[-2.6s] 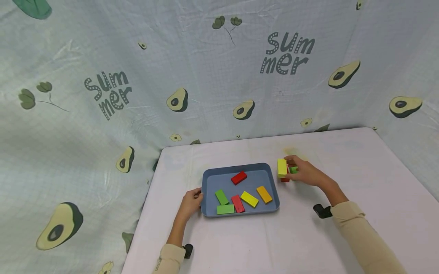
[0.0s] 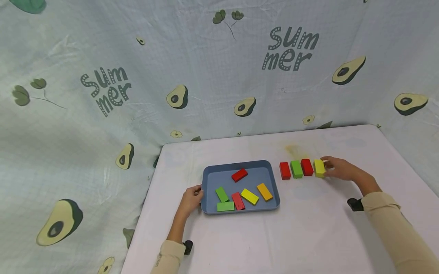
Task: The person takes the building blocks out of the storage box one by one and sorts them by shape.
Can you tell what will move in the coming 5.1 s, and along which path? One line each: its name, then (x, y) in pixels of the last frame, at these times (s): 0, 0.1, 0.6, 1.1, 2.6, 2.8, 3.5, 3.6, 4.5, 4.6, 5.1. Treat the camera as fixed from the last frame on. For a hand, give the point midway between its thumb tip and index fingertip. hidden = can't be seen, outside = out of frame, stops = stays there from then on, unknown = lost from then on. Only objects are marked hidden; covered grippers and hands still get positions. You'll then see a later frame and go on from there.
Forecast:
right hand: (318, 168) (318, 167) (317, 166) (316, 165) (279, 160) (272, 163) (255, 173) (253, 175) (243, 183) (242, 184) (235, 191)

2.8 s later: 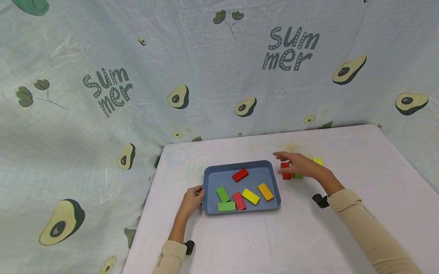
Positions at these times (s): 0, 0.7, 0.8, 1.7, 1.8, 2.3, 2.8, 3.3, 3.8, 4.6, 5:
right hand: (273, 163) (256, 172) (254, 175) (244, 182) (243, 184) (236, 191) (231, 197) (228, 201) (226, 202) (221, 206) (220, 206)

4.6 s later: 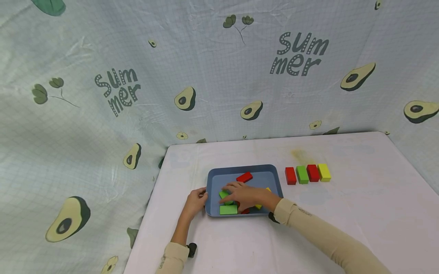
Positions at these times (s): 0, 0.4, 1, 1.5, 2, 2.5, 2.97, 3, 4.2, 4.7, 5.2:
light green block: (228, 210) (227, 210) (229, 207) (227, 206) (228, 199) (236, 195) (246, 188) (247, 188) (274, 175) (286, 169) (296, 168)
right hand: (225, 208) (224, 209) (225, 206) (225, 205) (226, 200) (233, 195) (244, 189) (245, 188) (271, 175) (284, 168) (294, 168)

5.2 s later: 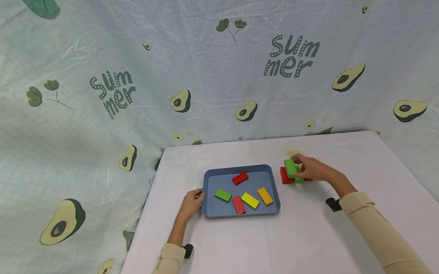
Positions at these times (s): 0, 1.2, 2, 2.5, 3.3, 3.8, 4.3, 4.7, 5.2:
light green block: (291, 168) (307, 165) (318, 166) (327, 165) (328, 170) stops
right hand: (289, 168) (305, 165) (316, 165) (325, 165) (326, 172) (327, 172) (324, 166) (303, 164) (284, 172)

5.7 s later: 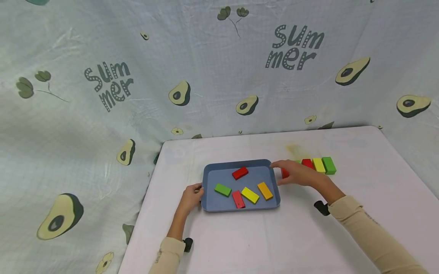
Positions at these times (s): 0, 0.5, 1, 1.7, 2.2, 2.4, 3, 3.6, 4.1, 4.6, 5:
orange block: (265, 191) (265, 191) (265, 191) (265, 190) (260, 191) (260, 190) (262, 184) (270, 182) (278, 179) (286, 186) (288, 191)
right hand: (271, 176) (263, 186) (264, 190) (263, 191) (259, 191) (259, 190) (261, 184) (270, 181) (278, 178) (286, 184) (289, 188)

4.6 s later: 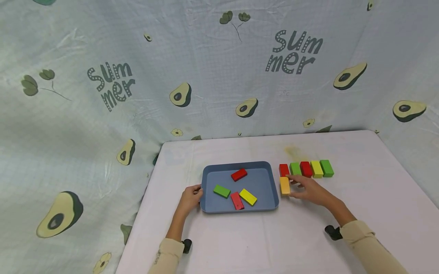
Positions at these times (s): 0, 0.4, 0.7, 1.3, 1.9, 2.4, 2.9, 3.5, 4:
right hand: (284, 186) (287, 190) (287, 192) (287, 194) (287, 193) (274, 185) (260, 187) (252, 193) (250, 195)

